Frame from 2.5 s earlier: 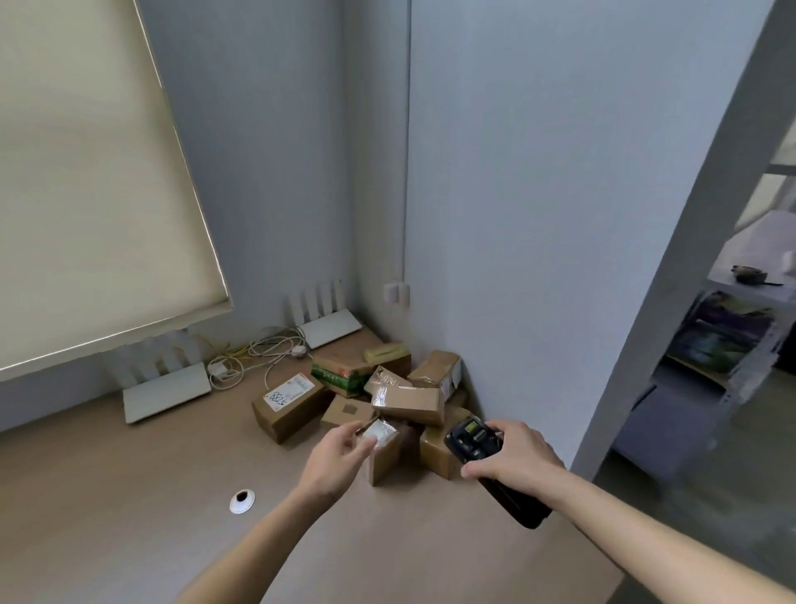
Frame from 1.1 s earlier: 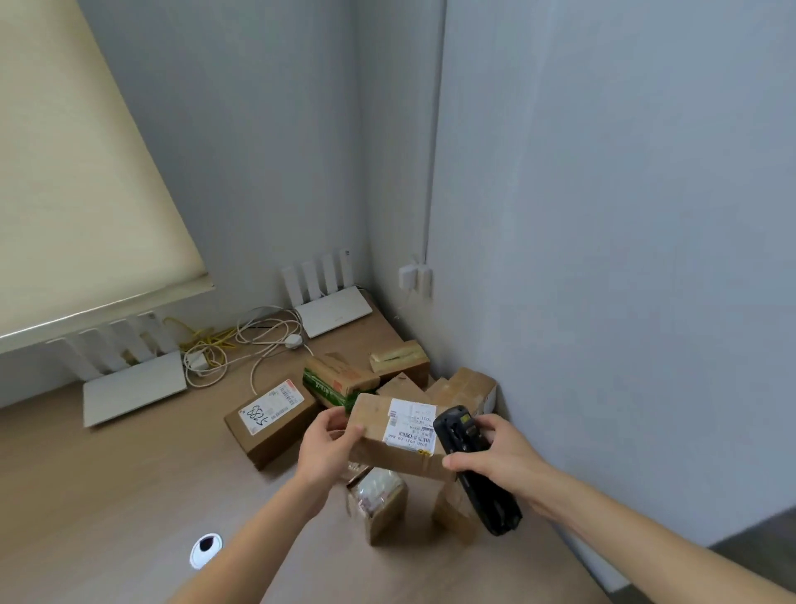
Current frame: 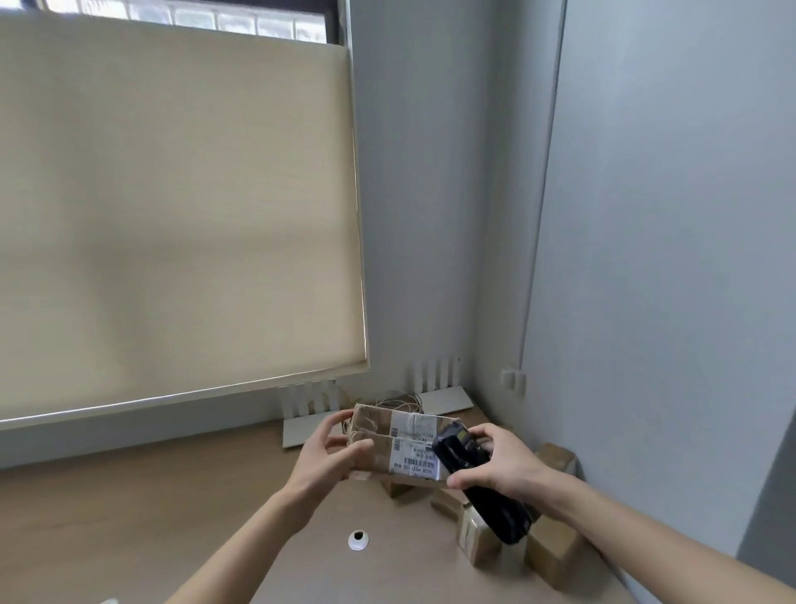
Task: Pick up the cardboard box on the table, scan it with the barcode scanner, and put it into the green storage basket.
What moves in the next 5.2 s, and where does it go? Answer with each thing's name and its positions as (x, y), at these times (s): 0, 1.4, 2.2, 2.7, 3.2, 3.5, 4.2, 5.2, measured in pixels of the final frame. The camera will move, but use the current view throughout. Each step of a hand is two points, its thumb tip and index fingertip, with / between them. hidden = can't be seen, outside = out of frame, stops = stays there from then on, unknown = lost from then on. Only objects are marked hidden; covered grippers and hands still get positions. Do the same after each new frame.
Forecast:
black handheld barcode scanner: (480, 486) (460, 480) (370, 515) outside hidden hidden hidden hidden
long taped cardboard box with white label: (400, 445) (337, 417) (309, 479) outside hidden hidden hidden hidden
left hand: (373, 445)/(360, 411) (330, 439)/(308, 402) (303, 508)/(275, 495) outside unknown
right hand: (448, 495)/(460, 444) (426, 496)/(437, 452) (339, 532)/(350, 482) outside unknown

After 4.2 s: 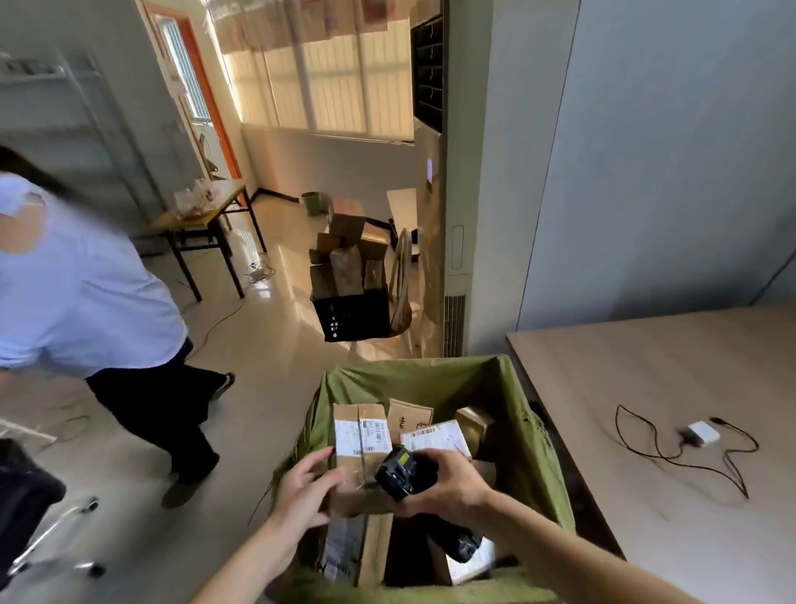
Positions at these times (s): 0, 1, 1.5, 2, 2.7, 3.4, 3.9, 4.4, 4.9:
black handheld barcode scanner: (427, 503) (446, 465) (672, 543) hidden hidden hidden hidden hidden hidden
long taped cardboard box with white label: (362, 457) (353, 440) (353, 440) hidden hidden hidden hidden hidden hidden
left hand: (344, 475)/(335, 450) (346, 428)/(343, 420) (483, 421)/(484, 410) outside unknown
right hand: (398, 518)/(405, 484) (420, 472)/(431, 444) (621, 539)/(636, 478) unknown

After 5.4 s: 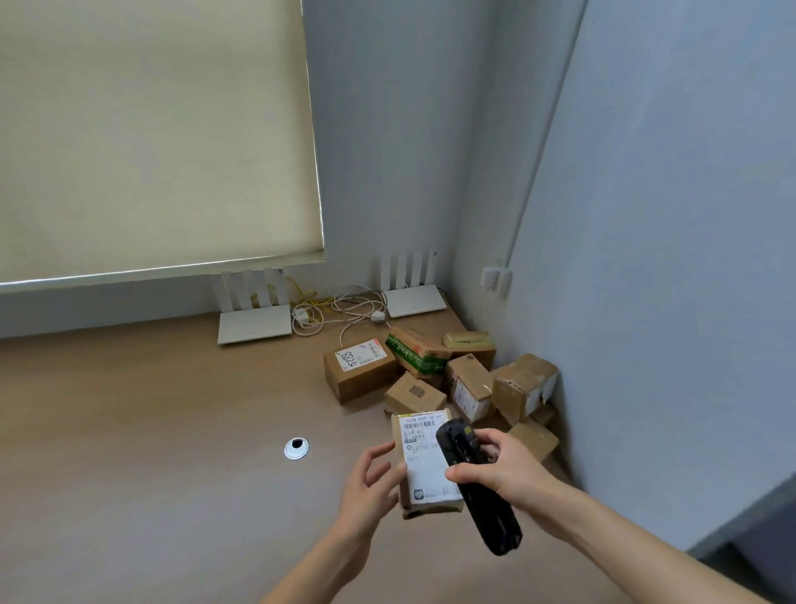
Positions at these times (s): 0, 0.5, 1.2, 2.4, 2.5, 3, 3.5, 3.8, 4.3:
black handheld barcode scanner: (479, 487) (527, 529) (600, 540) (651, 602) (653, 583) (599, 524) (541, 525) (439, 574) hidden
small cardboard box with large white label: (425, 462) (445, 465) (466, 479) (479, 503) (461, 495) (326, 428) (216, 472) outside hidden
left hand: (408, 467)/(399, 449) (433, 486)/(410, 429) (489, 541)/(445, 447) (435, 497)/(423, 473) (419, 487)/(400, 448) (240, 402)/(254, 363) (80, 450)/(131, 389) outside unknown
right hand: (445, 480)/(460, 436) (482, 529)/(493, 453) (547, 540)/(561, 442) outside/(565, 504) outside/(557, 481) (562, 580)/(520, 434) (497, 594)/(466, 446) outside/(359, 494) unknown

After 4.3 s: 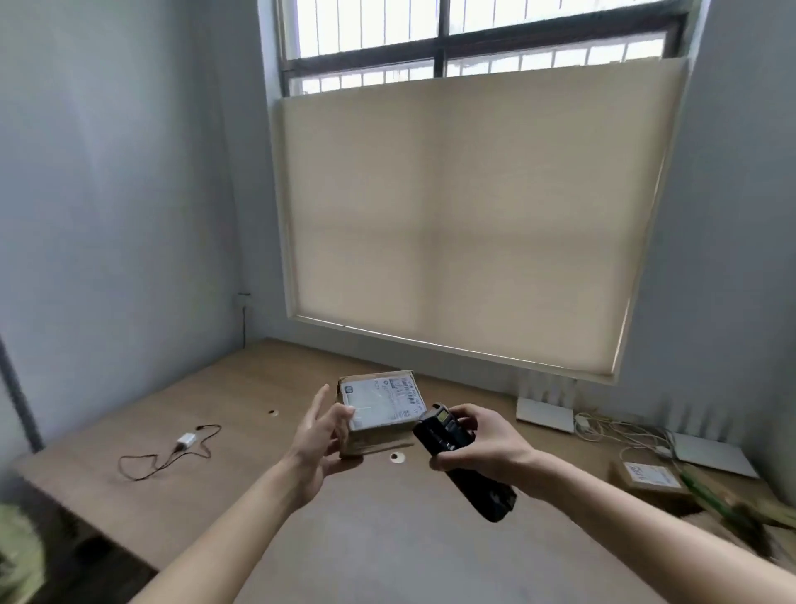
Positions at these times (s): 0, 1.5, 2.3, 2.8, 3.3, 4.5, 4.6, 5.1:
black handheld barcode scanner: (464, 463) outside outside (112, 473) (429, 503) (736, 524) (726, 523) (696, 494)
small cardboard box with large white label: (381, 411) outside outside hidden hidden hidden hidden hidden
left hand: (352, 414)/(334, 386) outside outside outside/(7, 458) (333, 423)/(339, 415) (638, 457)/(624, 456) (636, 461)/(621, 460) (630, 467)/(613, 468)
right hand: (435, 471)/(440, 425) outside outside (76, 483)/(111, 452) (392, 498)/(422, 474) (697, 507)/(720, 498) (689, 507)/(709, 499) (673, 486)/(683, 482)

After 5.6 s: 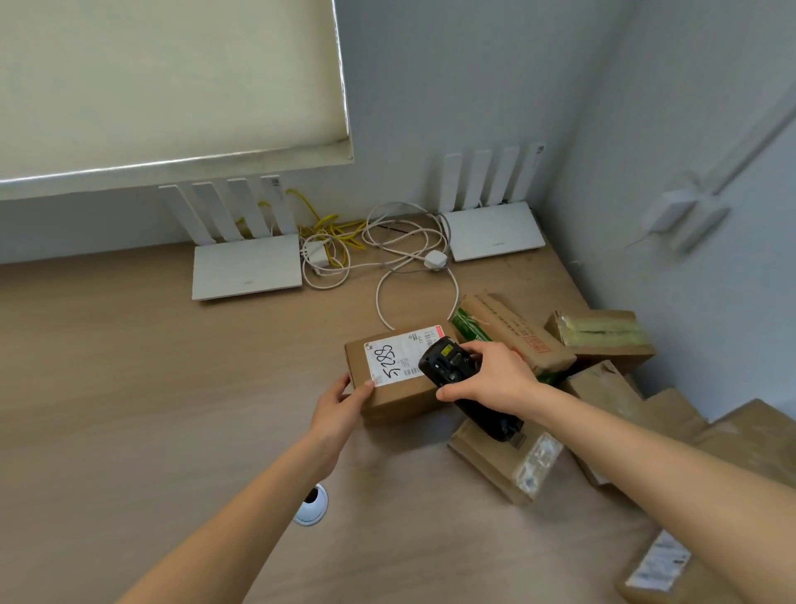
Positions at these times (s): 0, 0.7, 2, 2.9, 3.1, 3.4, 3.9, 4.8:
brown cardboard box marked 5288: (403, 371) (30, 570) hidden hidden hidden hidden hidden hidden

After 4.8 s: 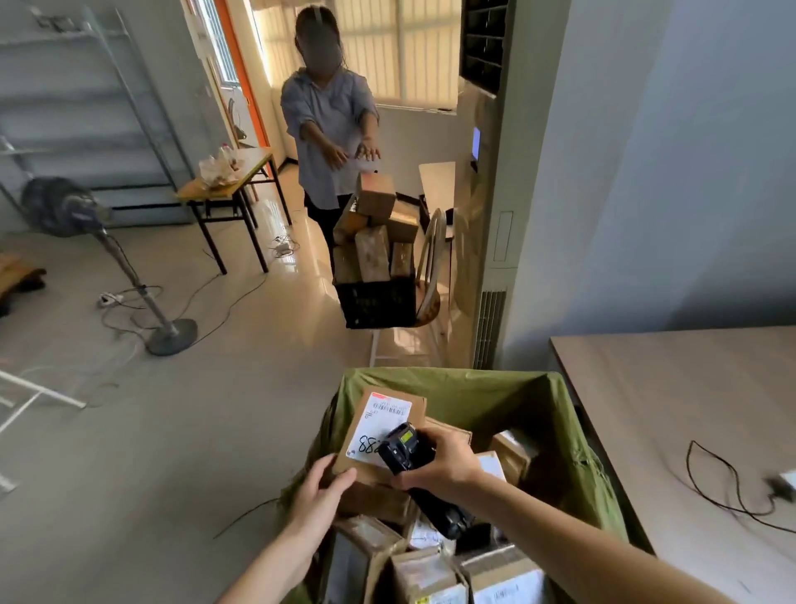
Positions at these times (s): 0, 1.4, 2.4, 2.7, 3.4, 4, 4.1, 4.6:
black handheld barcode scanner: (424, 479) outside hidden hidden hidden hidden hidden hidden
brown cardboard box marked 5288: (379, 448) (357, 494) hidden hidden hidden hidden hidden hidden
left hand: (355, 471)/(341, 455) (600, 500)/(592, 451) unknown
right hand: (393, 490)/(404, 454) outside unknown

